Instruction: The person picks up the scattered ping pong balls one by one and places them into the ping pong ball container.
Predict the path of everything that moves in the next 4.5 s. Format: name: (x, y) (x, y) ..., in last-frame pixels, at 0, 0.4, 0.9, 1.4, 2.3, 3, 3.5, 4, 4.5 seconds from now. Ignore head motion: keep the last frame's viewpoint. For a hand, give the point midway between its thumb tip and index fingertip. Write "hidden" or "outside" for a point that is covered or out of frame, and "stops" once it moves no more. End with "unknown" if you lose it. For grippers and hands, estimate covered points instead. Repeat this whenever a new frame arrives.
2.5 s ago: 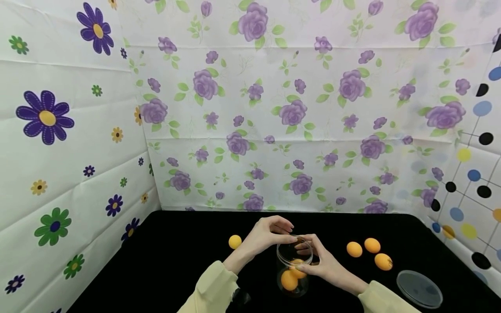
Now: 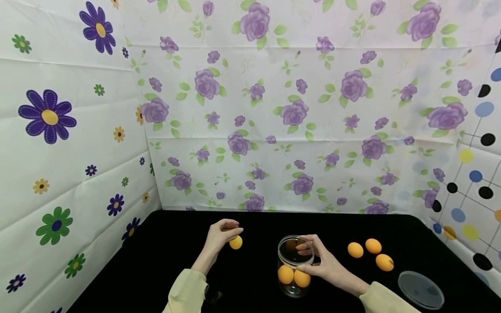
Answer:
left hand: (237, 223) (234, 225) (232, 227) (231, 229) (231, 233) (235, 236) (235, 237) (235, 235) (238, 232)

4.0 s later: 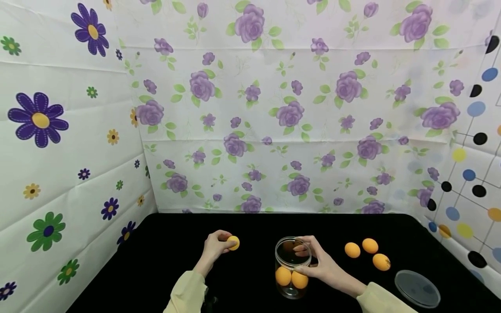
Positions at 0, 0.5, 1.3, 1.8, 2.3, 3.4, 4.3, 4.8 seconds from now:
yellow-orange ping pong ball: (233, 243) (236, 239) (245, 234) (250, 232) (257, 231) (276, 233) (287, 237) (292, 261)
left hand: (232, 237) (235, 233) (243, 228) (247, 225) (255, 224) (274, 226) (284, 231) (285, 231)

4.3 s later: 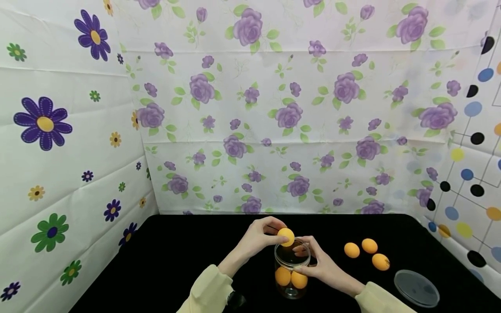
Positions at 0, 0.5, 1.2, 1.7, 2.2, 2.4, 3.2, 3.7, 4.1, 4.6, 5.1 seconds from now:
yellow-orange ping pong ball: (286, 237) (291, 261) stops
left hand: (283, 230) (284, 231) (281, 230) (276, 235) (279, 245) (282, 247) stops
right hand: (291, 248) (292, 249) (292, 248) (291, 249) (292, 248) (292, 249) (292, 249) (293, 248) (295, 246) (310, 236) (321, 236)

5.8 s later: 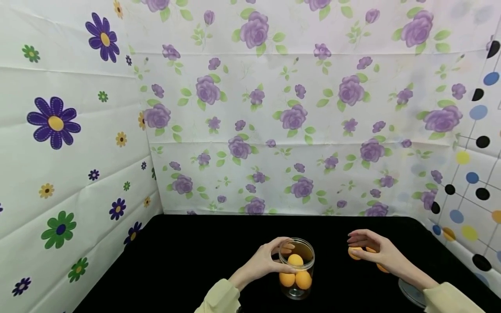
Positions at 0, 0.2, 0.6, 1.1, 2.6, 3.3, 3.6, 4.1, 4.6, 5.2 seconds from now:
orange ping pong ball: (384, 267) (384, 267) (384, 267) (384, 267) (385, 264) (384, 264) (384, 265) (384, 265) (383, 263) (375, 260)
right hand: (349, 238) (355, 239) (363, 241) (371, 244) (377, 255) (376, 257) (374, 259) (373, 260) (372, 257) (365, 253)

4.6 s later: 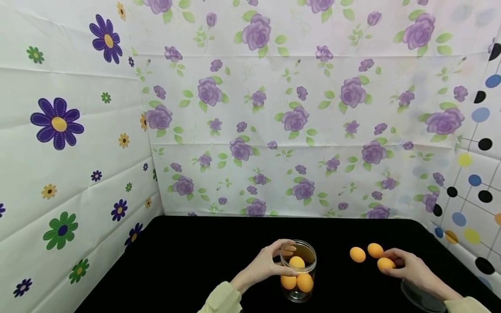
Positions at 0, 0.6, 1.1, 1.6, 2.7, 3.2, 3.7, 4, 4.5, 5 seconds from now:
orange ping pong ball: (386, 265) (377, 262) (366, 258) (358, 253) (337, 247) (330, 242) (322, 239) (319, 237) (313, 237) (309, 238)
right hand: (374, 259) (367, 256) (357, 251) (350, 247) (330, 241) (323, 236) (316, 234) (313, 232) (306, 232) (303, 233)

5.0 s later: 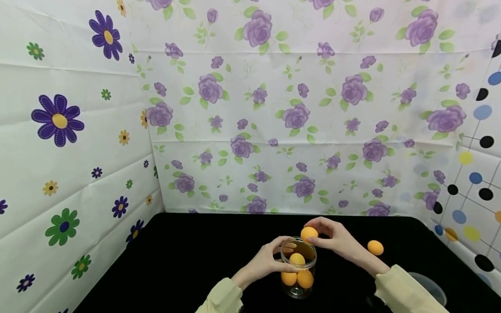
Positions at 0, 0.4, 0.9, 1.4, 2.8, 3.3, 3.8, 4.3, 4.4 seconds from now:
orange ping pong ball: (309, 236) (304, 237) (302, 240) (297, 276) stops
right hand: (304, 230) (299, 232) (296, 234) (298, 232) (325, 229) (338, 229) (353, 229) (359, 229) (360, 229)

